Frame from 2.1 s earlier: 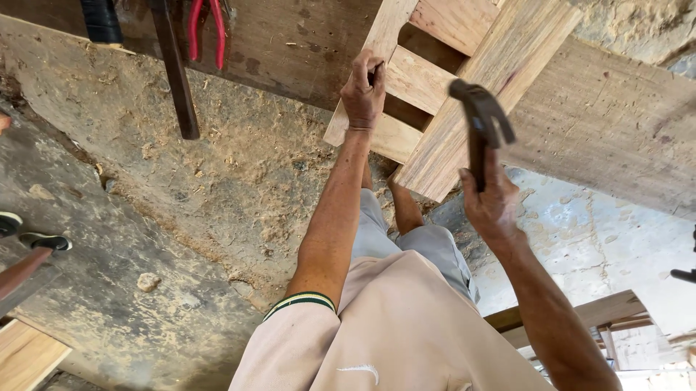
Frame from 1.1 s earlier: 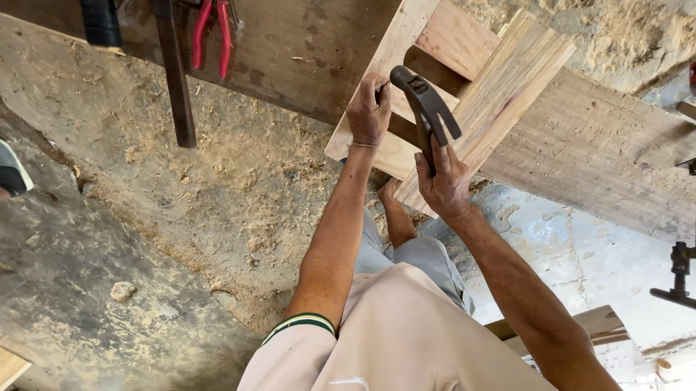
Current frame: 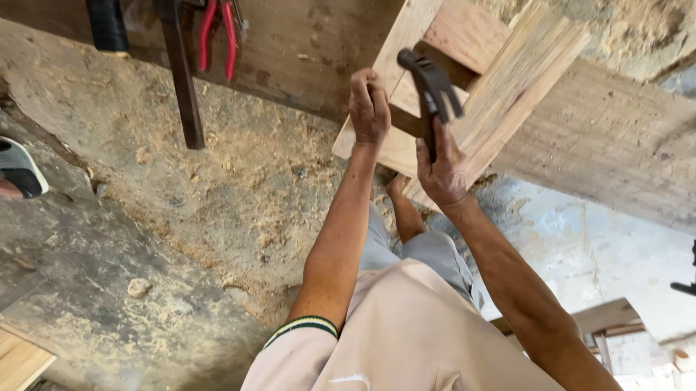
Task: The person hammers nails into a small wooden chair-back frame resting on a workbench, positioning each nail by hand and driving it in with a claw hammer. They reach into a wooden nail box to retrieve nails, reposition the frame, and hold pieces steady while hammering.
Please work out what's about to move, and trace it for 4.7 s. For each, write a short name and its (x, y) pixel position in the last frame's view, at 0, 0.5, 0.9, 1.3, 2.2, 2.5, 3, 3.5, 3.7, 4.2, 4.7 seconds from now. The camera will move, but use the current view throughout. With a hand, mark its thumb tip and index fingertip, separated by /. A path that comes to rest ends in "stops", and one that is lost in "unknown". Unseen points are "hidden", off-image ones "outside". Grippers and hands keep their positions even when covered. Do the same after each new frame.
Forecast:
claw hammer with grey handle: (431, 93) (443, 114) (439, 113) (434, 103) (535, 184) (530, 175) (519, 180) (524, 171) (509, 174) (466, 132) (461, 130)
long steel nail: hidden hidden hidden hidden hidden hidden (252, 22) (387, 83) (397, 77) (404, 84) (406, 88)
left hand: (372, 81)/(373, 72) (375, 80)/(376, 71) (375, 81)/(375, 72) (376, 83)/(375, 73) (293, 66)/(300, 73) (261, 21)/(254, 24) outside/(248, 7) (377, 84)/(384, 78) (385, 80)/(391, 75) (394, 87)/(398, 86) (394, 89)/(399, 88)
right hand: (419, 143)/(438, 115) (423, 148)/(443, 129) (420, 147)/(441, 122) (420, 143)/(432, 118) (509, 210)/(551, 192) (505, 202)/(545, 181) (492, 205)/(534, 187) (493, 192)/(541, 176) (475, 202)/(522, 192) (431, 168)/(479, 150) (426, 156)/(466, 137)

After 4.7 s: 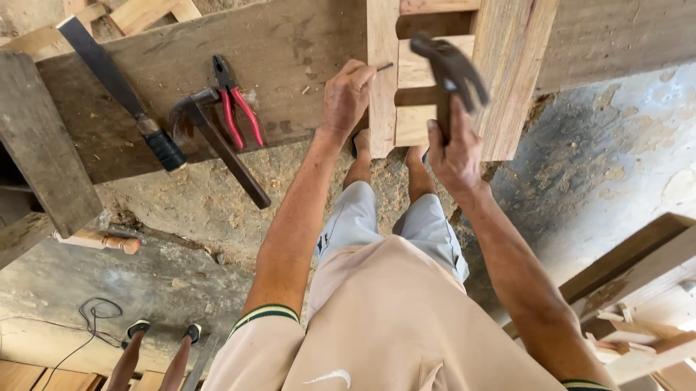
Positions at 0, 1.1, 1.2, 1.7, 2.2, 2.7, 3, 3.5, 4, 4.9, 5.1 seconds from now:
claw hammer with grey handle: (448, 78) (456, 167) (461, 165) (459, 144) (468, 152) (493, 163) (482, 175) (451, 153) (493, 158) (445, 150) (453, 157)
long steel nail: (383, 67) (386, 115) (394, 106) (401, 103) (403, 102) (395, 86) (400, 103) stops
left hand: (372, 75)/(377, 71) (376, 120)/(376, 116) (381, 112)/(383, 106) (386, 108)/(393, 101) (387, 108)/(395, 101) (379, 97)/(385, 94) (388, 106)/(391, 102) stops
right hand: (430, 120)/(453, 83) (444, 199)/(465, 182) (444, 198)/(465, 182) (444, 181)/(467, 158) (447, 179)/(480, 177) (469, 192)/(499, 178) (460, 203)/(486, 190) (436, 182)/(464, 165) (463, 184)/(503, 173) (432, 181)/(459, 159) (435, 180)/(456, 166)

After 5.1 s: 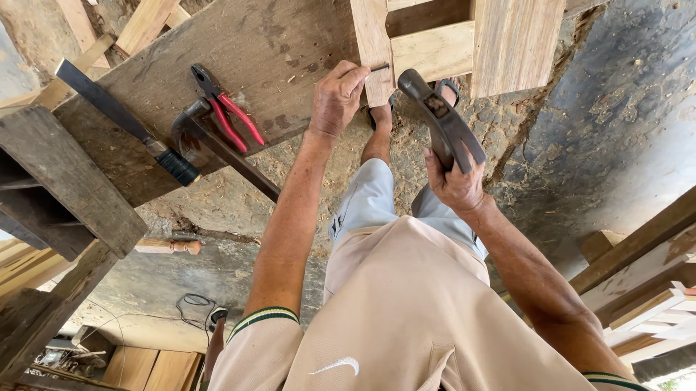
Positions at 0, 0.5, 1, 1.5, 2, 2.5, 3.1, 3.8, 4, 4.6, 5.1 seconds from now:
claw hammer with grey handle: (440, 119) (481, 108) (537, 138) (519, 94) (518, 88) (556, 113) (571, 47) outside (611, 21) (545, 25) outside
long steel nail: (378, 68) (426, 65) (477, 61) (472, 53) (475, 50) outside outside outside outside outside outside
left hand: (365, 77)/(369, 71) (352, 68)/(359, 68) (462, 68)/(463, 62) (455, 62)/(461, 53) (458, 59)/(462, 51) (443, 4)/(442, 1) outside outside outside outside outside
right hand: (427, 150)/(443, 130) (460, 145)/(497, 120) (504, 171)/(535, 155) (497, 133)/(529, 110) (499, 123)/(528, 103) (523, 147)/(557, 126) (530, 97)/(578, 65) (551, 25)/(580, 15) (563, 72)/(603, 51) (518, 74)/(551, 43) (530, 16)/outside

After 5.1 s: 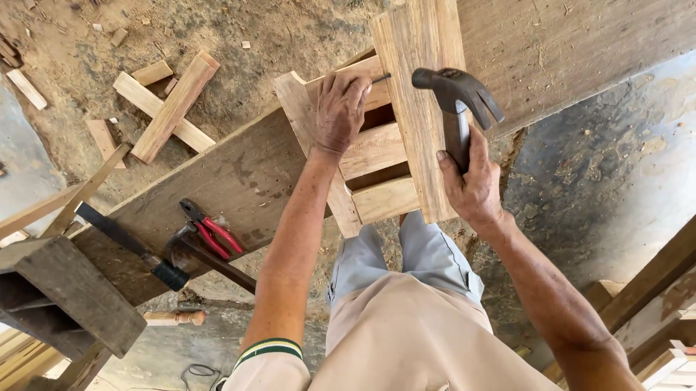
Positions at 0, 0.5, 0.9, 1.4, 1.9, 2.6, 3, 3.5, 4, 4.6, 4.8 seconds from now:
claw hammer with grey handle: (456, 109) (457, 104) (427, 88) (459, 120) (430, 127) (385, 122) (364, 123) (530, 81) (541, 93) stops
wooden chair-back frame: (386, 136) (386, 136) (386, 136) (386, 136) (386, 136) (386, 136) (386, 136) (386, 136) (386, 136) (336, 271) outside
long steel nail: (381, 78) (378, 78) (378, 76) (295, 97) (285, 128) (285, 130) (283, 132) (245, 198) hidden hidden hidden
left hand: (368, 87)/(367, 81) (366, 86)/(365, 81) (365, 83)/(366, 79) (289, 108)/(287, 109) (276, 139)/(274, 134) (278, 141)/(276, 135) (279, 140)/(277, 134) (251, 209)/(250, 202) (317, 251)/(319, 252) (294, 322)/(280, 311) (355, 349)/(337, 349)
right hand: (443, 154)/(470, 121) (439, 153)/(473, 110) (430, 131)/(445, 105) (433, 173)/(457, 142) (391, 187)/(407, 154) (348, 183)/(354, 158) (347, 174)/(350, 149) (477, 146)/(500, 123) (462, 185)/(482, 167) (374, 248)/(376, 238) (423, 262)/(383, 254)

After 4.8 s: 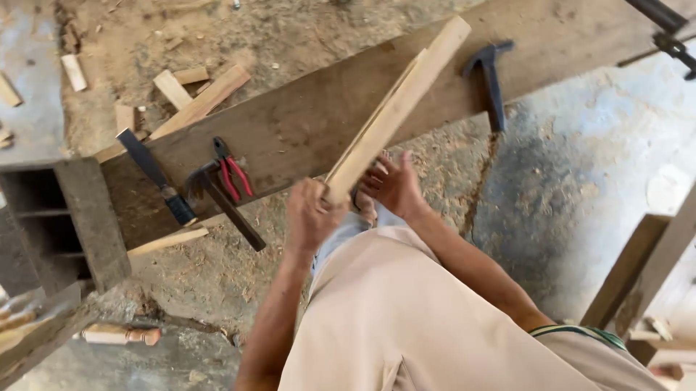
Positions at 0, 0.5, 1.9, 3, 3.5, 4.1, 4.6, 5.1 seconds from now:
wooden chair-back frame: (394, 111) (455, 167) (487, 111) (493, 10) (457, 60) (449, 96) (453, 100) (472, 93)
left hand: (345, 196)/(330, 192) (390, 238)/(379, 234) (380, 133)/(379, 153) outside (349, 61)/(349, 45) (340, 122)/(358, 126) (344, 125)/(364, 128) (356, 135)/(362, 142)
right hand: (405, 151)/(371, 156) (489, 199)/(470, 197) (592, 113)/(546, 111) (578, 40)/(592, 20) outside (566, 50)/(552, 24) (585, 83)/(600, 23) (604, 75)/(629, 11)

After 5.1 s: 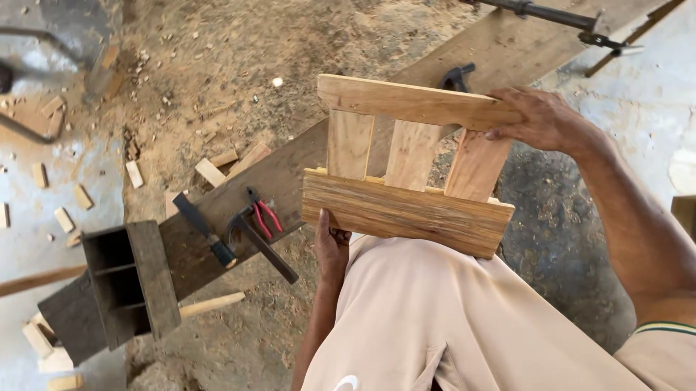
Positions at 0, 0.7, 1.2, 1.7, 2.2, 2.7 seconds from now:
wooden chair-back frame: (411, 165) (398, 167) (396, 166) (394, 166) (338, 181) (351, 202)
left hand: (321, 213)/(329, 217) (320, 214)/(331, 218) (320, 213)/(332, 218) (322, 213)/(334, 220) (285, 225)/(308, 208) (303, 246)/(322, 236)
right hand: (489, 138)/(493, 92) (474, 128)/(479, 90) (468, 130)/(469, 85) (466, 133)/(463, 85) (420, 156)/(408, 127) (394, 187)/(382, 172)

